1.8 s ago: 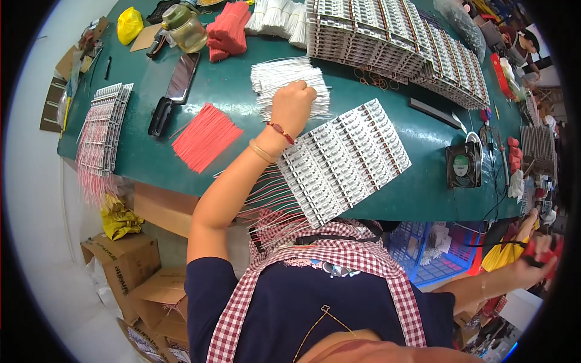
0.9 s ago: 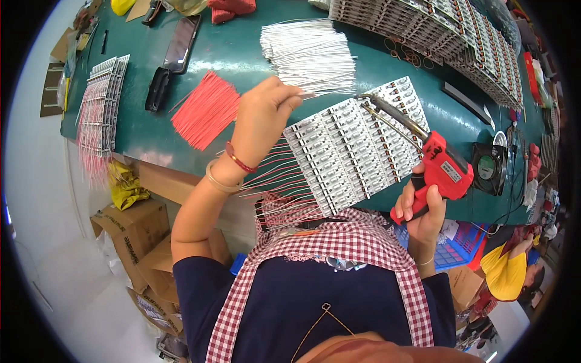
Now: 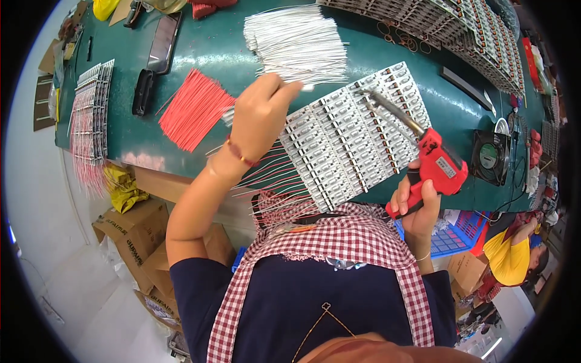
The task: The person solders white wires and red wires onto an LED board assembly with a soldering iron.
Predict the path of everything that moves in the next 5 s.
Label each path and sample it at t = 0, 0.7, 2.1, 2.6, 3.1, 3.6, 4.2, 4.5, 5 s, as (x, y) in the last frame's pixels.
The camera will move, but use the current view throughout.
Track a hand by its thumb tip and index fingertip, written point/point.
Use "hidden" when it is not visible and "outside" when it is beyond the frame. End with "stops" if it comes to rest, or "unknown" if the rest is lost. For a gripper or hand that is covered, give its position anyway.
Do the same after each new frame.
red soldering gun: (436, 162) (390, 159) (397, 170) (390, 173) (393, 175) (400, 180) (396, 177) (387, 173) (409, 175)
small bunch of white wires: (268, 102) (268, 123) (275, 125) (275, 127) (275, 129) (275, 128) (274, 126) (275, 128) (280, 128)
left hand: (288, 95)/(299, 85) (292, 123)/(301, 108) (303, 129)/(312, 114) (302, 131)/(311, 116) (303, 131)/(311, 115) (302, 131)/(310, 115) (302, 129)/(309, 116) stops
right hand: (432, 178)/(412, 161) (375, 180)/(371, 165) (379, 190)/(377, 171) (374, 189)/(372, 205) (375, 196)/(373, 179) (381, 201)/(375, 179) (377, 196)/(375, 176) (374, 190)/(367, 200) (391, 193)/(388, 172)

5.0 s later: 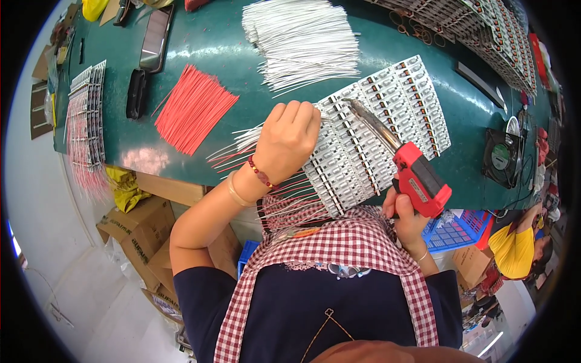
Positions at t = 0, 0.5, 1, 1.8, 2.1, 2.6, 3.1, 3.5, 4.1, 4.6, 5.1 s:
red soldering gun: (417, 176) (524, 223) (499, 219) (398, 187) (401, 189) (403, 190) (401, 194) (398, 195) (399, 196) (406, 198) (402, 202)
small bunch of white wires: (279, 126) (274, 117) (278, 137) (284, 135) (282, 134) (281, 134) (287, 144) (286, 145) (286, 144) (287, 144) (290, 151)
left hand: (307, 124)/(314, 111) (293, 119)/(305, 108) (307, 132)/(317, 121) (310, 136)/(320, 124) (310, 134)/(319, 125) (307, 131)/(316, 122) (312, 142)/(322, 130) (313, 143)/(322, 129) (312, 142)/(322, 130) (312, 142)/(322, 130) (318, 151)/(328, 138)
right hand: (397, 196)/(394, 171) (519, 215)/(518, 202) (486, 229)/(489, 195) (381, 202)/(379, 205) (380, 206)/(380, 207) (375, 208)/(378, 200) (378, 212)/(379, 206) (374, 214)/(375, 206) (374, 214)/(376, 204) (380, 216)/(380, 208) (379, 219)/(378, 212)

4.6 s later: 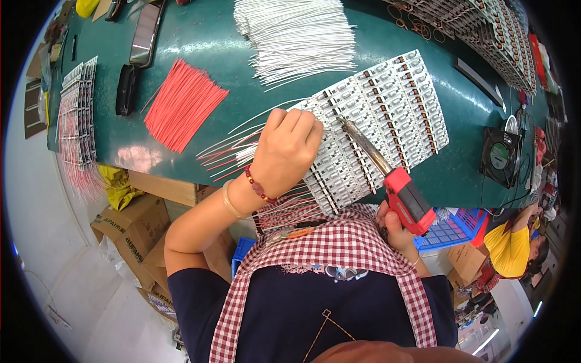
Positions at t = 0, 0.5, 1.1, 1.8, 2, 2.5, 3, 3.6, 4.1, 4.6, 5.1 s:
red soldering gun: (405, 197) (401, 200) (405, 201) (404, 203) (403, 204) (403, 202) (408, 206) (406, 207) (399, 210) (406, 214) (400, 213)
small bunch of white wires: (281, 141) (285, 148) (285, 143) (287, 145) (288, 144) (288, 145) (288, 145) (291, 154) (290, 154) (291, 157) (295, 163)
left hand: (308, 138)/(318, 126) (315, 148)/(324, 134) (313, 148)/(323, 134) (314, 147)/(323, 134) (315, 146)/(324, 134) (314, 149)/(324, 134) (317, 150)/(321, 138) (320, 158)/(327, 144) (315, 155)/(326, 143) (318, 159)/(328, 145) (321, 165)/(331, 150)
right hand: (378, 215)/(378, 207) (377, 218)/(376, 211) (382, 217)/(378, 213) (378, 221)/(377, 213) (379, 222)/(378, 214) (379, 220)/(377, 211) (379, 223)/(380, 215) (390, 227)/(382, 224) (375, 227)/(377, 220) stops

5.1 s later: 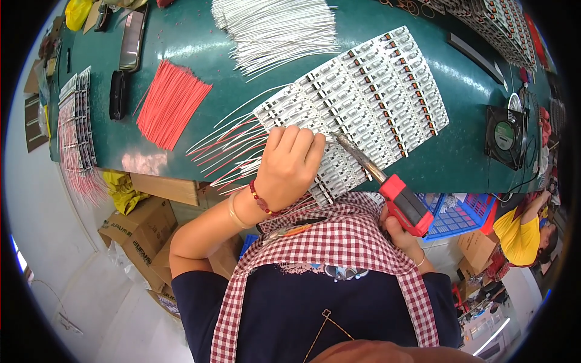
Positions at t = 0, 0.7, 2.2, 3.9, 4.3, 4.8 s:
red soldering gun: (401, 201) (410, 207) (405, 214) (408, 221) stops
small bunch of white wires: (283, 152) (287, 155) (292, 164) (302, 176) stops
left hand: (310, 153)/(319, 137) (314, 158)/(323, 142) (318, 165)/(328, 149) (327, 177)/(336, 163) stops
right hand: (379, 220)/(379, 212) (385, 226)/(385, 221) (383, 227)/(386, 218) (388, 237)/(388, 228) stops

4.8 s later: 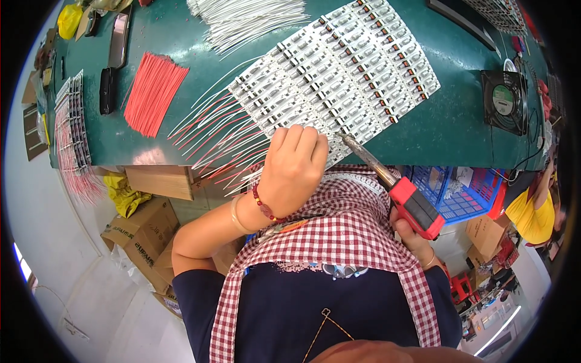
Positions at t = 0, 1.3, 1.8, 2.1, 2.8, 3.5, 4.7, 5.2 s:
red soldering gun: (412, 203) (404, 206) (409, 209) (409, 210) (411, 211) (447, 170) (457, 131) (456, 128)
left hand: (315, 151)/(322, 138) (316, 155)/(327, 144) (312, 153)/(323, 144) (316, 158)/(329, 149) (316, 157)/(328, 153) (225, 54)/(223, 53) (157, 74)/(154, 72) (140, 75)/(146, 62)
right hand: (388, 220)/(390, 211) (385, 221)/(387, 211) (389, 225)/(390, 218) (389, 227)/(390, 218) (391, 226)/(391, 217) (436, 193)/(425, 161) (449, 148)/(429, 122) (449, 146)/(431, 122)

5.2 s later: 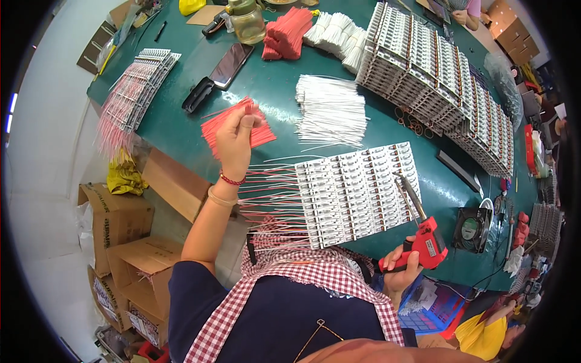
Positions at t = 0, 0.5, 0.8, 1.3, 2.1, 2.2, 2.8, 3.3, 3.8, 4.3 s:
red soldering gun: (427, 241) (430, 232) (429, 231) (428, 228) (437, 226) (442, 226) (420, 223) (384, 222) (376, 229) (380, 237)
small bunch of red wires: (241, 123) (259, 128) (284, 136) (297, 148) (303, 155) (302, 156) (293, 165) (290, 168) (290, 170) hidden
left hand: (251, 114)/(256, 107) (282, 124)/(285, 114) (302, 139)/(306, 137) (312, 150)/(315, 147) (315, 157)/(320, 155) (318, 156)/(323, 152) (307, 168)/(317, 163) (303, 171)/(317, 166) (304, 175)/(318, 168) unknown
right hand: (419, 252)/(411, 236) (424, 242)/(413, 228) (424, 241)/(412, 228) (423, 234)/(418, 220) (433, 234)/(423, 222) (438, 234)/(426, 222) (418, 236)/(400, 224) (372, 236)/(366, 226) (361, 243)/(359, 236) (357, 250)/(357, 249)

